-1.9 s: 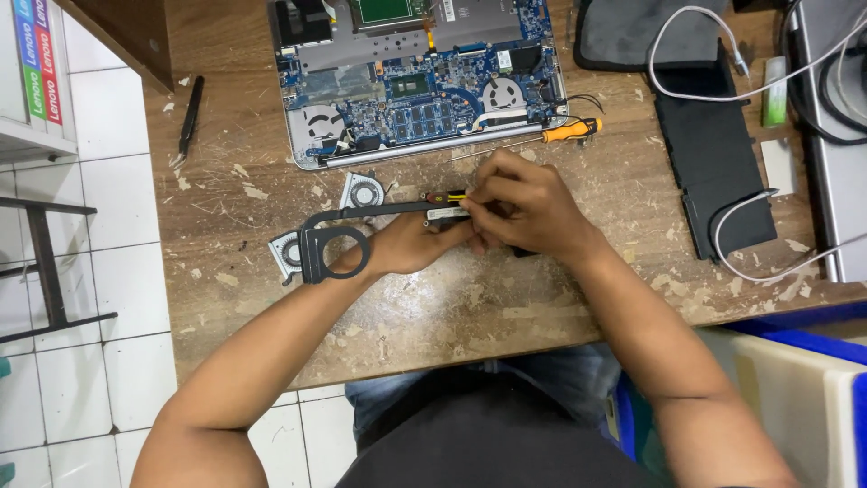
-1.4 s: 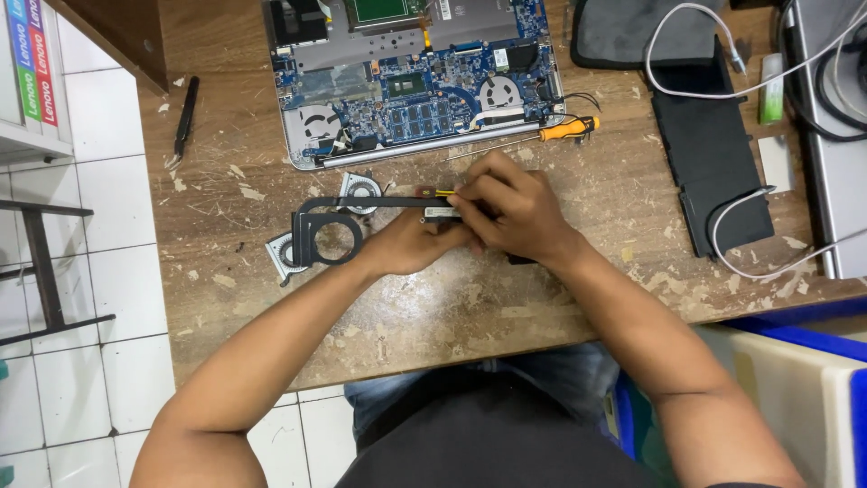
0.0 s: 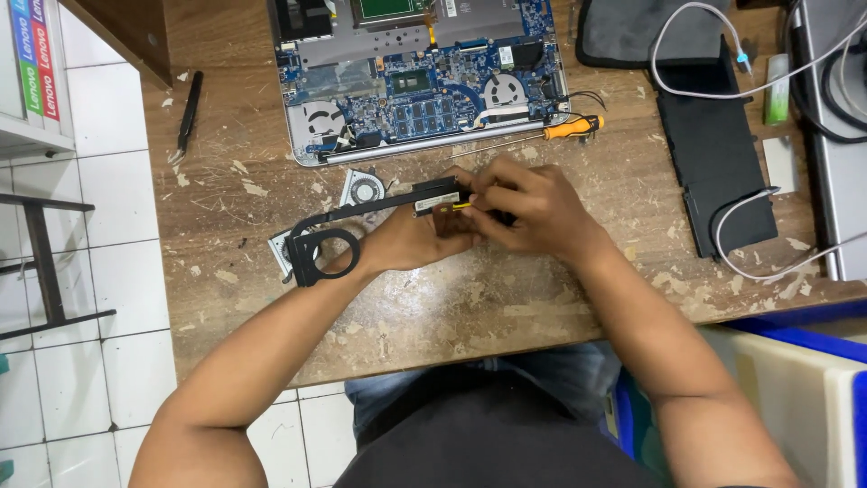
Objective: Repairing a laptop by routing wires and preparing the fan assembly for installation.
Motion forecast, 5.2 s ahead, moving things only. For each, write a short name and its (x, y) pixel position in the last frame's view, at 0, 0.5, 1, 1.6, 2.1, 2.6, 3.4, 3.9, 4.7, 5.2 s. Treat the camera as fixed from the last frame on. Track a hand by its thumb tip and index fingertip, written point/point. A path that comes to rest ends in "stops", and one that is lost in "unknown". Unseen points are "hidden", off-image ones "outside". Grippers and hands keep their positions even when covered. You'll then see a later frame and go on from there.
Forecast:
copper and black heatsink assembly: (436, 192) (435, 197) (443, 193) (445, 184) (454, 200) (454, 205) (440, 198) (450, 211) (458, 210) (465, 206)
small yellow-handled brush: (467, 206) (446, 218) (465, 212) (500, 193) (500, 187) (478, 182) (521, 194) (518, 209) (526, 185) (534, 184)
left hand: (479, 244)/(490, 199) (475, 242)/(481, 203) (486, 252)/(489, 200) (455, 192)/(494, 183) (477, 205)/(506, 226) (492, 224)/(504, 241) (473, 203)/(472, 204) (476, 230)/(476, 193) (476, 216)/(479, 181) (484, 219)/(498, 201)
right hand: (471, 206)/(487, 213) (450, 212)/(462, 221) (466, 212)/(481, 211) (499, 191)/(515, 195) (497, 188)/(509, 189) (479, 181)/(492, 187) (483, 214)/(499, 212) (491, 212)/(511, 213) (504, 194)/(507, 188) (511, 191)/(525, 191)

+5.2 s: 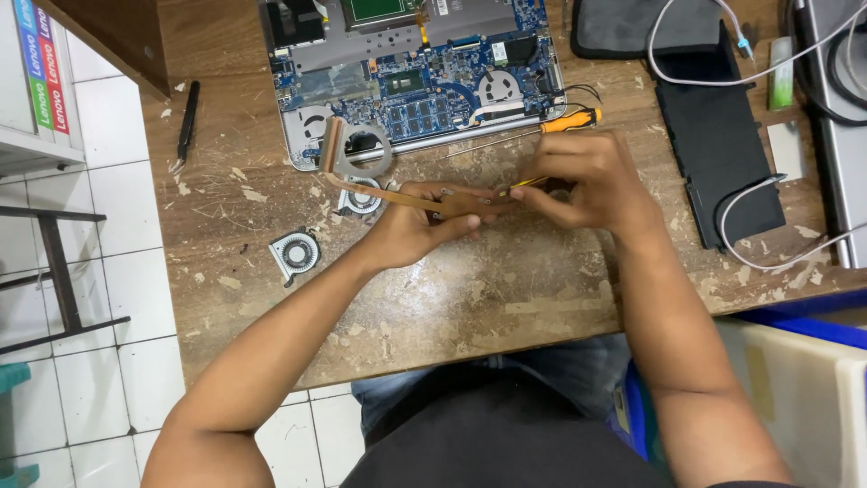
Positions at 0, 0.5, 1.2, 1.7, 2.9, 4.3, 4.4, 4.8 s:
small yellow-handled brush: (531, 180) (534, 199) (522, 199) (519, 192) (532, 209) (506, 210) (502, 212) (500, 211)
left hand: (481, 217)/(494, 199) (485, 230)/(486, 231) (483, 245)/(478, 232) (481, 242)/(479, 242) (456, 190)/(457, 211) (457, 183)/(455, 212) stops
right hand: (507, 188)/(522, 187) (509, 212)/(514, 214) (491, 214)/(503, 214) (481, 207)/(497, 208) (503, 237)/(524, 233) (466, 221)/(494, 216) stops

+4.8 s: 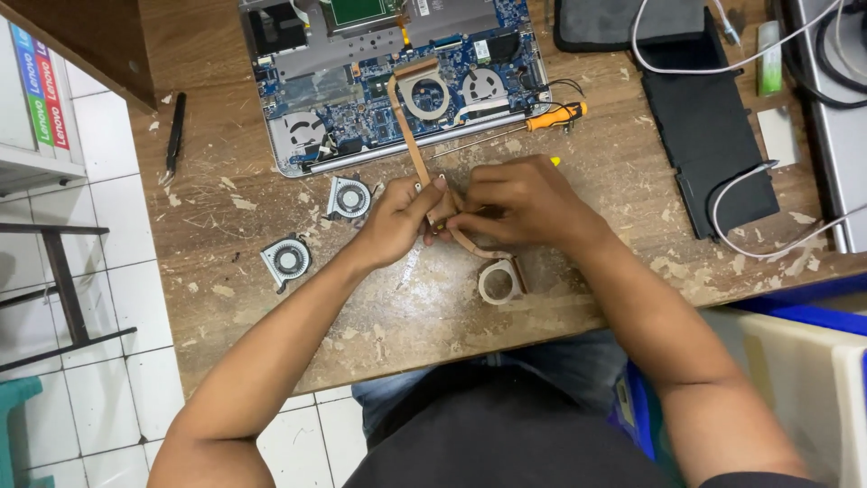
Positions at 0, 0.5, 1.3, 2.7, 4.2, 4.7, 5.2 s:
copper and black heatsink assembly: (439, 205) (442, 208) (436, 224) (440, 238) (444, 238) (438, 240) (432, 236)
small yellow-handled brush: (485, 211) (483, 202) (491, 188) (507, 169) (515, 179) (522, 170) (544, 145)
left hand: (441, 181)/(448, 213) (448, 175)/(457, 206) (455, 200)/(464, 233) (462, 232)/(457, 256) (462, 233)/(455, 264) (458, 216)/(447, 254) (457, 221)/(442, 255)
right hand: (450, 218)/(478, 216) (453, 203)/(479, 202) (466, 190)/(472, 192) (476, 166)/(493, 173) (485, 172)/(500, 179) (496, 161)/(508, 170) (515, 134)/(523, 138)

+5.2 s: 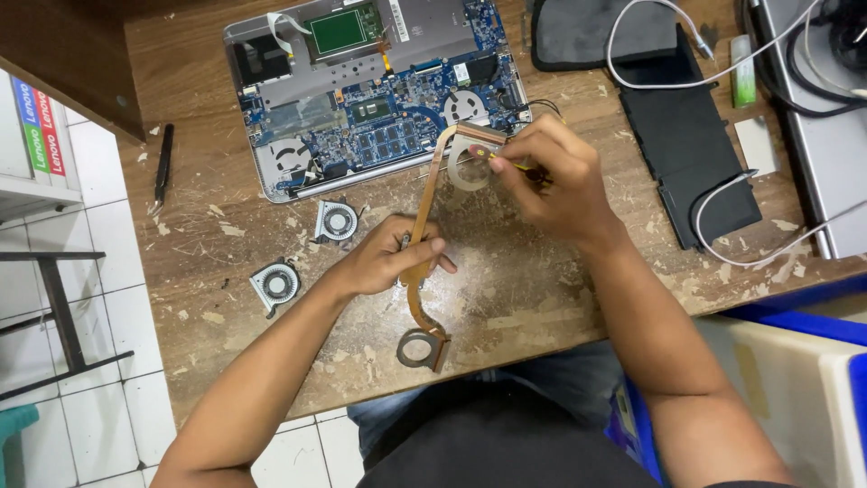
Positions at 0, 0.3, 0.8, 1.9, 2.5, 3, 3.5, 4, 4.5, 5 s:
copper and black heatsink assembly: (416, 258) (417, 255) (421, 256) (425, 255) (424, 262) (426, 249) (425, 240) (421, 236) (424, 234) (419, 230)
small yellow-handled brush: (520, 165) (515, 173) (486, 179) (468, 184) (476, 195) (462, 225) (444, 227) (442, 235) (471, 220) (491, 208)
left hand: (440, 242)/(427, 275) (443, 243)/(428, 277) (446, 237)/(432, 274) (447, 239)/(432, 274) (448, 243)/(435, 278) (461, 262)/(444, 262) (452, 252)/(451, 238) (444, 253)/(448, 235) (425, 232)/(442, 214) (443, 249)/(433, 220)
right hand: (492, 156)/(500, 159) (491, 168)/(491, 168) (473, 176)/(472, 178) (467, 183)/(455, 184) (461, 193)/(455, 195) (449, 228)/(446, 227) (447, 227)/(441, 230) (442, 236)/(438, 235) (456, 229)/(459, 230) (450, 224)/(470, 227)

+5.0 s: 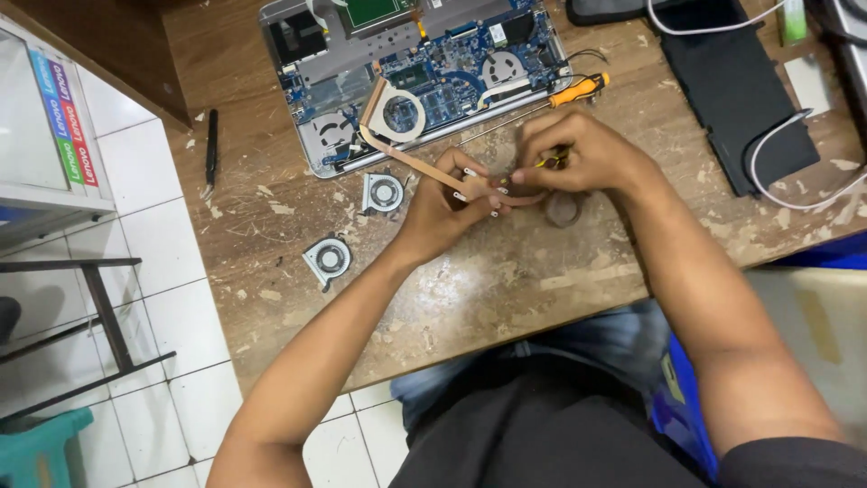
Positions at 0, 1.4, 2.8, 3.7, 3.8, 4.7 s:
copper and black heatsink assembly: (474, 188) (467, 193) (474, 189) (483, 176) (484, 175) (491, 178)
small yellow-handled brush: (546, 161) (544, 152) (540, 164) (536, 147) (531, 146) (523, 152)
left hand: (501, 206)/(488, 178) (498, 208)/(476, 176) (495, 197)/(480, 169) (475, 139)/(491, 159) (474, 141)/(493, 161) (479, 128)/(503, 174)
right hand: (504, 182)/(524, 183) (515, 169)/(529, 166) (522, 174)/(534, 166) (517, 144)/(537, 144) (516, 143)/(525, 143) (517, 149)/(526, 146)

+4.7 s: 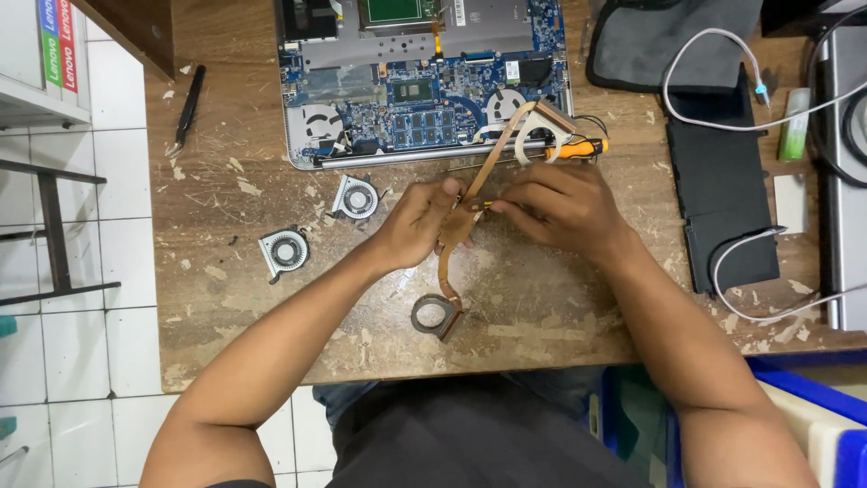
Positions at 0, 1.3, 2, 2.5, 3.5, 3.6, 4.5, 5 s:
copper and black heatsink assembly: (458, 222) (450, 237) (453, 239) (457, 229) (477, 223) stops
small yellow-handled brush: (497, 205) (494, 214) (492, 218) (513, 208) (511, 203) (512, 205) (517, 206) (525, 205)
left hand: (457, 173)/(473, 220) (446, 176)/(462, 244) (445, 176)/(466, 250) (411, 150)/(471, 228) (486, 225)/(483, 238) (491, 229)/(491, 240) (489, 227)/(486, 231) (486, 226)/(485, 232)
right hand: (492, 200)/(500, 200) (493, 214)/(505, 215) (495, 217)/(514, 221) (500, 208)/(514, 214) (492, 203)/(501, 209) (495, 208)/(502, 212) (499, 207)/(508, 210) (502, 212)/(516, 214)

